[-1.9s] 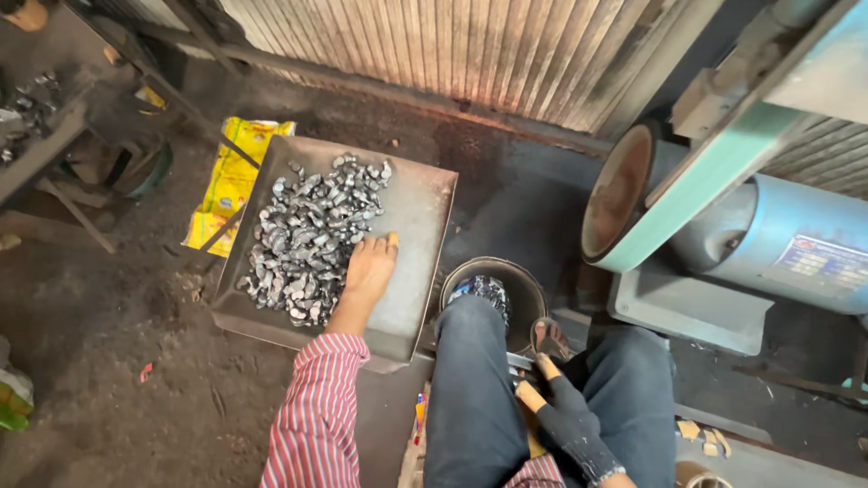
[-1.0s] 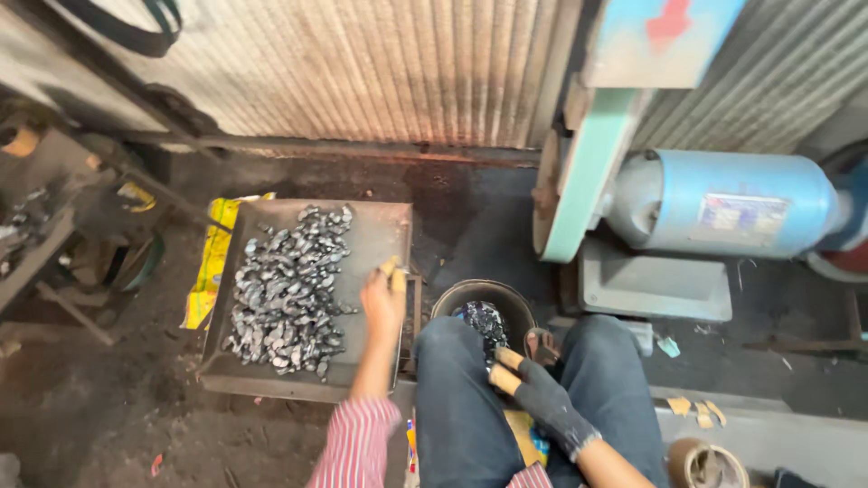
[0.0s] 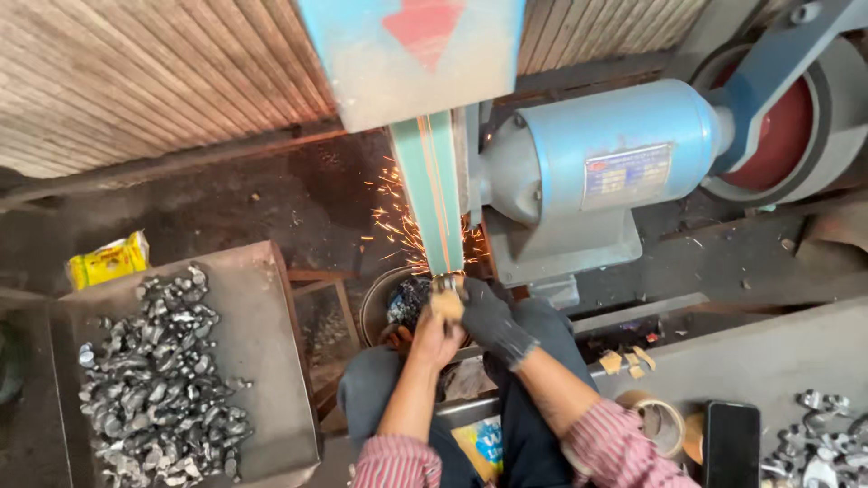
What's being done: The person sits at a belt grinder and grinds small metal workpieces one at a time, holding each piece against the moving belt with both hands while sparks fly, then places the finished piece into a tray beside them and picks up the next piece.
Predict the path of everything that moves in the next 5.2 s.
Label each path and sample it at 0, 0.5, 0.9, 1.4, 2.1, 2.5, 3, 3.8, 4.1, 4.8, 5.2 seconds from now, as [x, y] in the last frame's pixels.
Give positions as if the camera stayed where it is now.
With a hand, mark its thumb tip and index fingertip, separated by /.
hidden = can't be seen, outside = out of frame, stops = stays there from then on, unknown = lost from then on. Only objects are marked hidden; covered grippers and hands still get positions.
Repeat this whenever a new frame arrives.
small metal workpiece: [448, 283] [452, 324] [403, 282] [442, 280] [438, 290] [403, 275] hidden hidden hidden hidden hidden
small metal workpiece: hidden hidden hidden hidden hidden hidden hidden [438, 280] [446, 303] [418, 279] [440, 326]
left hand: [439, 298]/[447, 292] [448, 320]/[437, 304] [409, 292]/[414, 293] [460, 300]/[454, 299] [440, 288]/[440, 275] [386, 287]/[388, 275] [269, 365]/[254, 347] [431, 294]/[443, 296] [444, 318]/[449, 318] [417, 294]/[419, 283] [456, 321]/[451, 312]
right hand: [441, 305]/[449, 286] [458, 310]/[448, 311] [418, 335]/[415, 292] [445, 290]/[443, 294] [444, 297]/[434, 293] [412, 333]/[401, 288] [402, 383]/[401, 347] [420, 297]/[426, 299] [428, 336]/[425, 306] [421, 305]/[411, 295] [446, 329]/[444, 318]

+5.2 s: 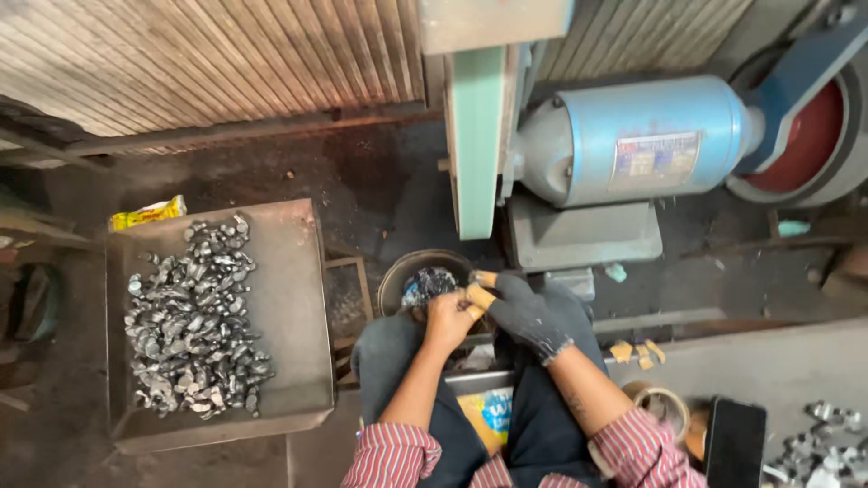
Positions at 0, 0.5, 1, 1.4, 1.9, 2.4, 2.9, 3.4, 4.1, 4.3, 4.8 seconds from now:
small metal workpiece: [464, 293] [464, 260] [467, 258] [443, 246] hidden hidden hidden hidden hidden hidden hidden
small metal workpiece: hidden hidden hidden hidden hidden hidden [486, 312] [472, 252] [471, 247] [470, 251] [463, 302]
left hand: [479, 292]/[475, 283] [487, 278]/[487, 271] [468, 263]/[467, 250] [439, 240]/[438, 230] [257, 347]/[258, 336] [376, 310]/[369, 299] [493, 314]/[496, 324] [464, 261]/[472, 269] [470, 269]/[482, 274] [454, 261]/[462, 260] [475, 304]/[472, 297]
right hand: [470, 293]/[468, 284] [468, 256]/[467, 251] [474, 259]/[463, 262] [450, 280]/[434, 246] [440, 327]/[445, 298] [427, 332]/[433, 284] [499, 331]/[475, 319] [459, 259]/[463, 271] [469, 277]/[462, 263] [451, 260]/[456, 267] [476, 308]/[479, 280]

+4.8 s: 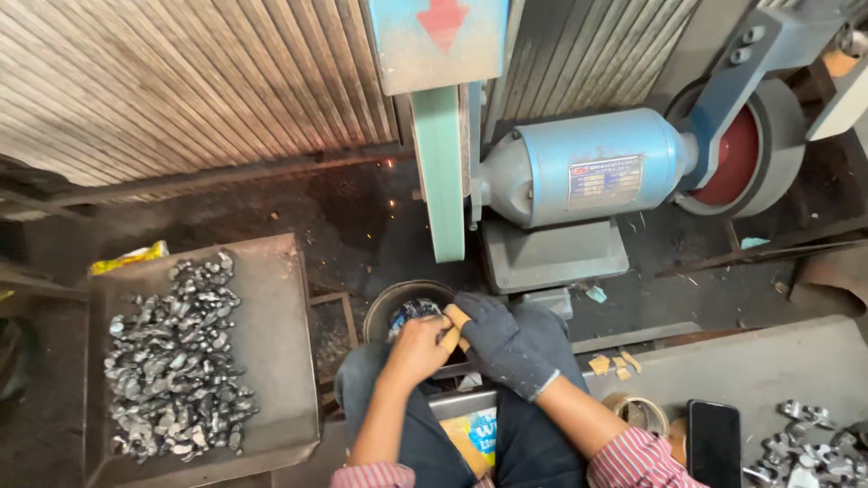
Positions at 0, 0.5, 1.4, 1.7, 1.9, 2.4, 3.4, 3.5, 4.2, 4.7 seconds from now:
small metal workpiece: [445, 327] [431, 272] [449, 277] [452, 286] [446, 289] [421, 268] hidden hidden hidden hidden
small metal workpiece: hidden hidden hidden hidden hidden hidden [461, 333] [464, 340] [449, 306] [448, 306]
left hand: [457, 329]/[455, 322] [422, 288]/[427, 282] [467, 296]/[470, 292] [457, 299]/[453, 288] [449, 292]/[452, 282] [413, 264]/[411, 255] [465, 333]/[476, 329] [484, 341]/[495, 341] [453, 322]/[459, 319] [445, 305]/[435, 287]
right hand: [456, 330]/[457, 302] [432, 288]/[421, 279] [451, 279]/[450, 286] [453, 284]/[456, 280] [453, 286]/[442, 286] [427, 303]/[409, 277] [470, 331]/[451, 329] [478, 329]/[455, 335] [438, 332]/[428, 306] [458, 293]/[443, 300]

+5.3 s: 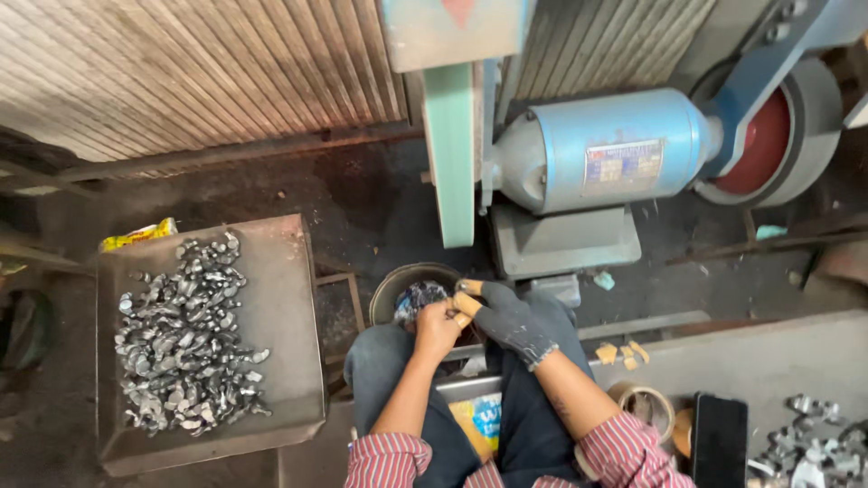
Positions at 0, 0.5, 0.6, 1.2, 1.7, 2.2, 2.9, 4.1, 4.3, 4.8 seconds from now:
small metal workpiece: [454, 298] [454, 266] [455, 265] [442, 253] hidden hidden hidden hidden hidden hidden
small metal workpiece: hidden hidden hidden hidden hidden [405, 303] [455, 260] [429, 260] [447, 293] [452, 265]
left hand: [462, 298]/[458, 291] [463, 287]/[467, 287] [464, 287]/[466, 280] [439, 258]/[437, 249] [344, 311]/[336, 295] [381, 321]/[373, 292] [448, 271]/[458, 270] [420, 274]/[420, 262] [450, 291]/[446, 286] [465, 284]/[470, 286]
right hand: [459, 299]/[459, 289] [453, 262]/[455, 264] [455, 265]/[454, 264] [450, 269]/[438, 261] [437, 306]/[447, 278] [411, 321]/[417, 293] [441, 276]/[439, 270] [418, 297]/[420, 265] [450, 297]/[450, 277] [454, 266]/[449, 276]

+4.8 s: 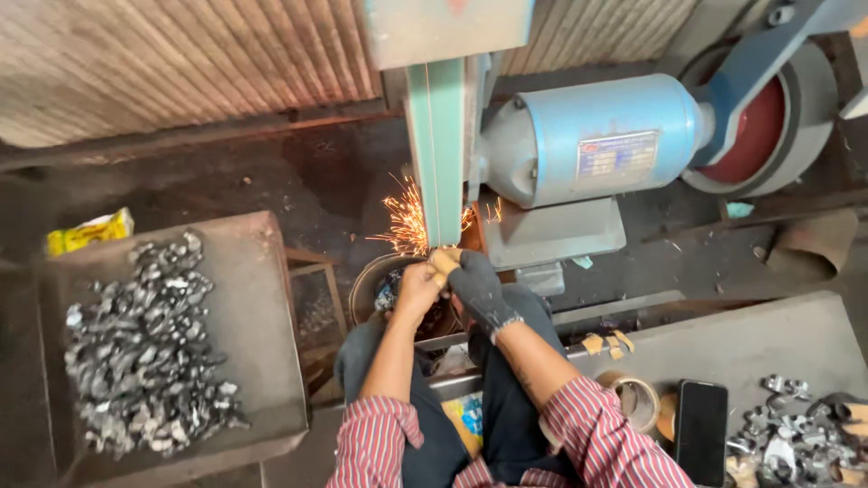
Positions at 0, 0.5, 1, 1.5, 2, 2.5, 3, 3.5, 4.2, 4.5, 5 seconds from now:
small metal workpiece: hidden hidden hidden hidden [422, 285] [453, 264] [446, 273] [449, 293] [435, 284] [435, 254] [447, 256]
left hand: [449, 276]/[454, 278] [443, 284]/[444, 267] [410, 244]/[409, 235] [252, 359]/[251, 355] [406, 307]/[403, 296] [448, 288]/[458, 289] [440, 280]/[447, 281] [446, 293]/[436, 271] [448, 289]/[444, 284] [447, 272]/[443, 271] [440, 273]/[436, 265]
right hand: [439, 260]/[433, 269] [444, 269]/[431, 261] [417, 270]/[405, 250] [415, 329]/[417, 295] [423, 311]/[427, 276] [449, 290]/[430, 274] [426, 301]/[421, 275] [456, 272]/[442, 284] [436, 290]/[434, 287] [438, 258]/[437, 259] [440, 263]/[446, 257]

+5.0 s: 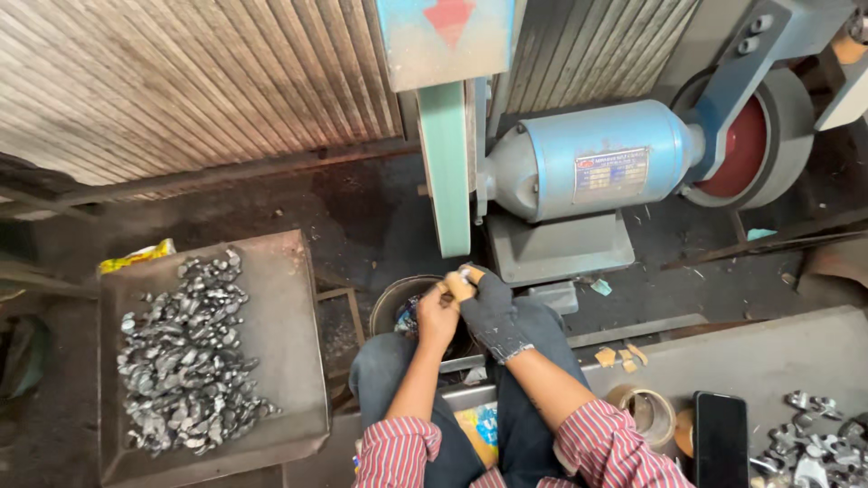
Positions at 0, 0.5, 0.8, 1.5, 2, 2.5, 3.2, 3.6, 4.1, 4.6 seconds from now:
small metal workpiece: [462, 274] [440, 266] [423, 271] hidden hidden hidden hidden hidden hidden hidden
small metal workpiece: hidden hidden hidden hidden [475, 314] [451, 278] [448, 278] [417, 268] [453, 270] [466, 276]
left hand: [457, 291]/[453, 283] [429, 258]/[433, 252] [412, 287]/[399, 269] [360, 345]/[353, 332] [484, 326]/[482, 341] [444, 286]/[455, 286] [446, 289]/[444, 277] [421, 280]/[425, 276] [469, 292]/[467, 285] [464, 293]/[457, 286]
right hand: [455, 279]/[462, 274] [437, 281]/[424, 266] [427, 296]/[424, 277] [420, 336]/[429, 341] [477, 327]/[453, 318] [438, 288]/[442, 292] [457, 284]/[440, 285] [426, 318]/[425, 279] [460, 270]/[456, 269] [456, 282]/[466, 273]

